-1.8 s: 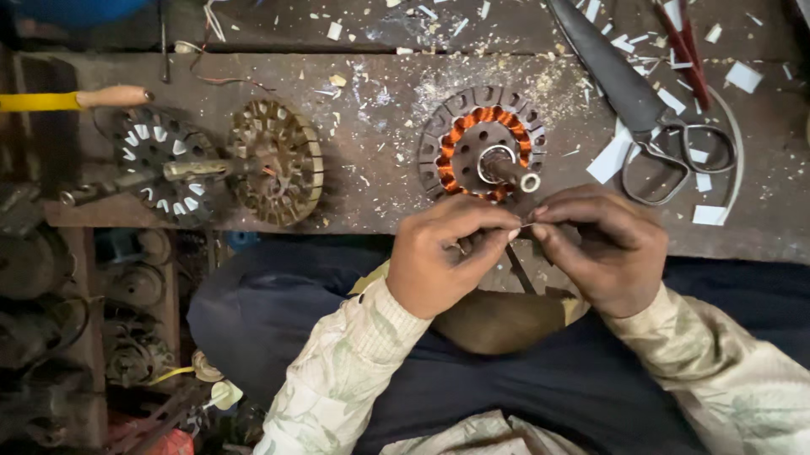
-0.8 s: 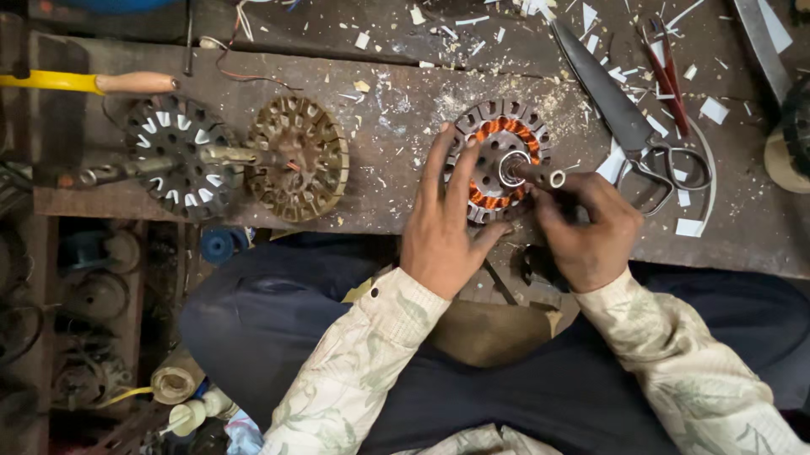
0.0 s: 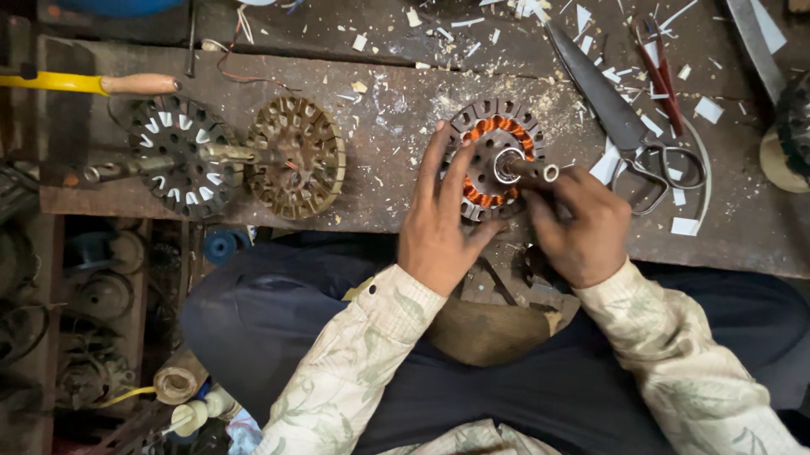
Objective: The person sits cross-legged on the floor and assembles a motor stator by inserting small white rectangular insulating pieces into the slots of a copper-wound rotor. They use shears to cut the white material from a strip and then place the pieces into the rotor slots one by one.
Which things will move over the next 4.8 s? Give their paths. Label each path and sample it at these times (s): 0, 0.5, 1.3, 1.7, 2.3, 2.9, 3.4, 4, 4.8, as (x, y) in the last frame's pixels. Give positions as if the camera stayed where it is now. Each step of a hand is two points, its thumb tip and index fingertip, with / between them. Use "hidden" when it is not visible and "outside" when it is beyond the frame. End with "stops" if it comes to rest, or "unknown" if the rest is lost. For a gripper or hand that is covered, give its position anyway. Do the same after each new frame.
copper-wound stator: (491, 161) (496, 158) (474, 173) (463, 138) stops
large metal shears: (626, 133) (626, 133) (619, 128) (615, 125) (705, 123) (755, 185) (569, 184) (537, 201) (542, 198)
white insulation strip: (605, 164) (605, 164) (605, 164) (605, 164) (548, 189) (492, 116) outside (449, 46) (512, 54)
left hand: (502, 227)/(467, 140) (501, 228)/(466, 141) (541, 223)/(516, 128) (555, 253)/(565, 186) (534, 210)/(535, 158) (515, 190)/(512, 144) (488, 127)/(482, 86) (405, 51)/(403, 53) (463, 74)/(442, 65)
right hand: (533, 196)/(533, 177) (543, 204)/(535, 187) (650, 199)/(686, 166) (618, 188)/(668, 135) (675, 224)/(735, 153) (699, 268)/(748, 191) (550, 249)/(559, 217) (541, 279)/(541, 223) (539, 276)/(531, 214)

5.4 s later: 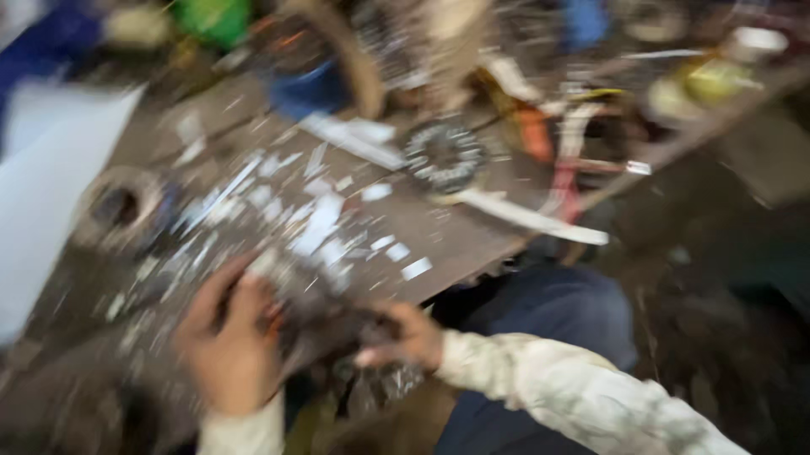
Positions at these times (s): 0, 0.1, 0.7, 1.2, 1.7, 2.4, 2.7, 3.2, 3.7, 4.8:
large metal shears: (335, 316) (358, 296) (370, 291) (367, 297) (370, 296) (374, 241) (366, 234) (342, 235) stops
small white insulation piece: (265, 263) (277, 253) (272, 260) (270, 267) (271, 270) (187, 278) (154, 326) (294, 330) hidden hidden
left hand: (252, 287)/(250, 268) (266, 275)/(256, 261) (271, 279)/(267, 264) (258, 279)/(253, 264) (260, 282)/(258, 264) (183, 304)/(178, 291) (150, 334)/(128, 318) (281, 344)/(275, 336) (211, 361)/(188, 358) (227, 354)/(175, 335)
right hand: (367, 361)/(349, 311) (377, 360)/(356, 310) (371, 354)/(352, 312) (378, 366)/(350, 312) (374, 358)/(353, 313) (376, 293)/(382, 235) (374, 270)/(387, 227) (316, 323)/(304, 296) (301, 291)/(293, 282) (301, 307)/(282, 296)

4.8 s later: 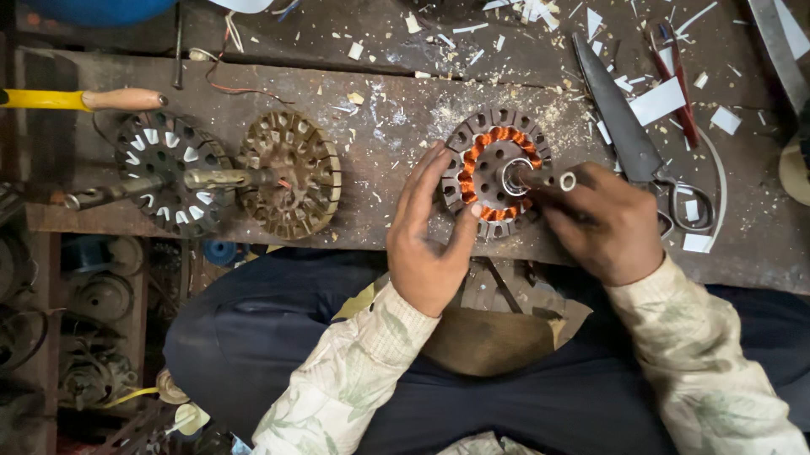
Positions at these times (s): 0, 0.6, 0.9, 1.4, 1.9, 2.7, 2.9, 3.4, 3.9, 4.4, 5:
copper-wound stator: (499, 173) (495, 174) (495, 173) (487, 169) (528, 176) (503, 173) (508, 175) (513, 172) (508, 168) (498, 171) (498, 171)
large metal shears: (639, 158) (639, 158) (639, 158) (639, 158) (639, 158) (654, 163) (663, 165) (670, 164) (657, 158) (725, 189) (655, 180)
small white insulation piece: (696, 243) (696, 243) (696, 243) (696, 243) (696, 243) (696, 243) (696, 243) (696, 243) (696, 243) (714, 233) (602, 250)
left hand: (469, 208)/(441, 150) (470, 209)/(444, 153) (471, 207)/(446, 151) (482, 205)/(450, 151) (573, 194)/(595, 136) (541, 196)/(555, 160) (551, 195)/(561, 158) (558, 198)/(558, 147) (565, 188)/(564, 140) (559, 171)/(544, 122) (598, 268)/(608, 249)
right hand: (551, 206)/(546, 182) (561, 212)/(551, 191) (560, 213)/(550, 187) (566, 217)/(554, 189) (628, 210)/(631, 187) (659, 202)/(683, 193) (655, 195)/(680, 186) (798, 174)/(807, 155) (641, 222)/(653, 203) (710, 243)/(718, 226) (622, 217)/(645, 190)

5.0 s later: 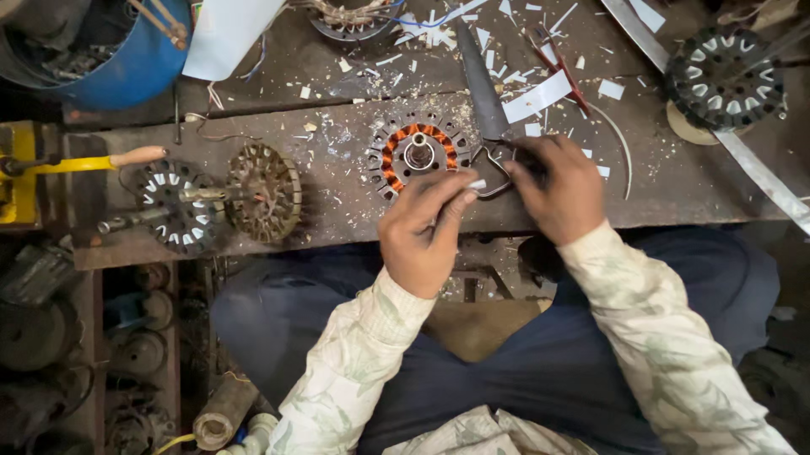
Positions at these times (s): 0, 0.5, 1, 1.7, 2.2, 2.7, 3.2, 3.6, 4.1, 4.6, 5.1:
copper-wound stator: (419, 158) (419, 158) (419, 158) (419, 158) (419, 158) (419, 158) (419, 158) (419, 158) (427, 158) (464, 167) (459, 174)
large metal shears: (491, 121) (566, 152) (512, 236) (521, 235) (510, 105) stops
small white insulation piece: (476, 185) (475, 169) (476, 165) (477, 166) (403, 157) (473, 210) (472, 237) (472, 216) (492, 153) (497, 160) (481, 177)
left hand: (468, 194)/(465, 175) (467, 180)/(462, 162) (469, 175)/(463, 159) (469, 175)/(463, 158) (388, 167)/(376, 158) (462, 221)/(458, 202) (458, 242)/(462, 227) (458, 214)/(463, 199) (441, 138)/(415, 112) (413, 153)/(434, 125) (420, 166)/(440, 180)
right hand: (512, 169)/(523, 144) (565, 190)/(573, 157) (517, 306)/(499, 242) (510, 285)/(504, 231) (523, 144)/(539, 116) (485, 217)/(482, 194) (477, 236)/(472, 218) (482, 216)/(480, 194) (499, 158)/(498, 144) (506, 170)/(509, 155) (481, 184)/(489, 175)

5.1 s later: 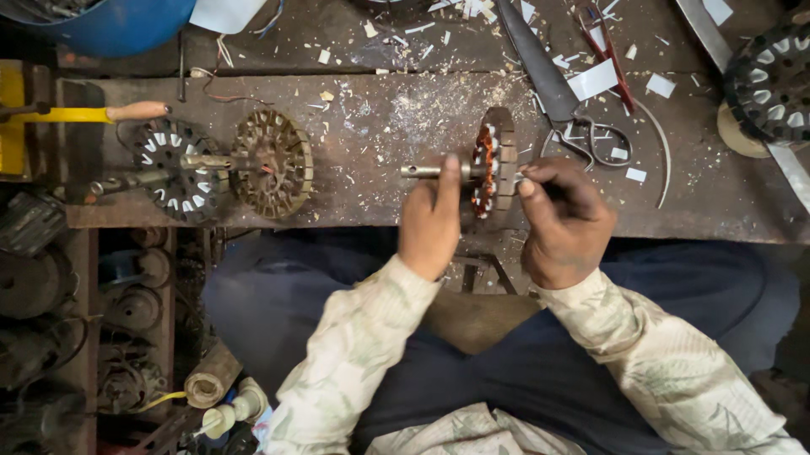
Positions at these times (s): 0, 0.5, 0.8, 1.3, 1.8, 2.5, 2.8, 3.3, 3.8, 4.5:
copper-wound stator: (494, 169) (481, 174) (490, 176) (493, 176) (491, 174) (497, 171) (502, 173) (454, 151) (462, 148) (462, 148)
small white insulation piece: (520, 177) (502, 184) (514, 191) (513, 197) (505, 190) (508, 200) hidden hidden hidden hidden
left hand: (455, 158)/(470, 173) (477, 219)/(474, 152) (482, 218)/(482, 168) (494, 207)/(487, 170) (486, 195)/(484, 170) (492, 199)/(487, 190) (494, 197)/(489, 194) (438, 159)/(414, 149) (420, 144)/(417, 140) (394, 156)/(388, 142)
right hand: (523, 187)/(533, 178) (512, 201)/(512, 184) (520, 195)/(534, 173) (523, 208)/(533, 185) (524, 203)/(525, 185) (528, 200)/(529, 195) (528, 209)/(534, 197) (588, 126)/(596, 110) (680, 84)/(672, 67) (674, 90)/(688, 66)

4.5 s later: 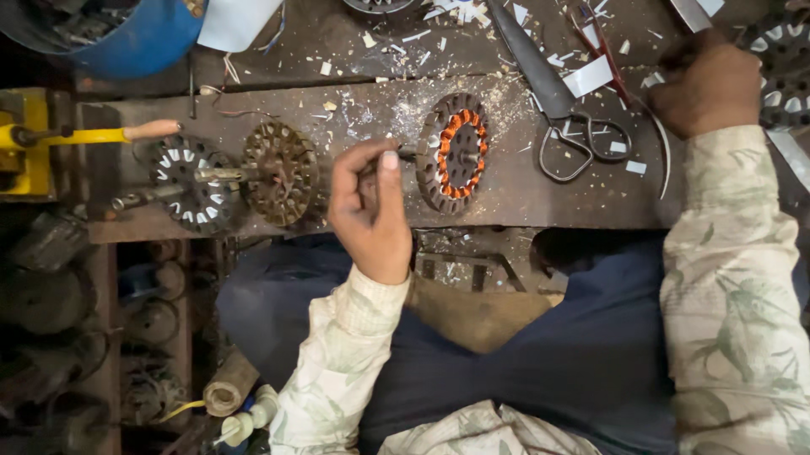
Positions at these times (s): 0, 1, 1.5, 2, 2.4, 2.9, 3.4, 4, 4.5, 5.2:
large metal shears: (554, 101) (556, 105) (564, 259) (553, 256) (551, 252) (554, 258) (549, 255) (599, 114) (553, 117) (553, 117)
small white insulation piece: (653, 80) (562, 205) (557, 236) (545, 251) (538, 260) (530, 268) (527, 265) (417, 183) (452, 209) (449, 250)
left hand: (388, 164)/(382, 151) (514, 203)/(513, 179) (522, 199)/(513, 172) (523, 203)/(516, 179) (522, 206)/(516, 180) (521, 205)/(514, 178) (516, 206)/(512, 181) (419, 165)/(410, 150) (489, 232)/(484, 221) (486, 263)/(493, 245)
right hand: (660, 92)/(673, 68) (570, 151)/(587, 91) (586, 322)/(529, 259) (538, 324)/(525, 258) (533, 317)/(527, 259) (539, 327)/(525, 259) (533, 316)/(525, 258) (590, 162)/(643, 118) (511, 229)/(526, 194) (505, 269)/(502, 248)

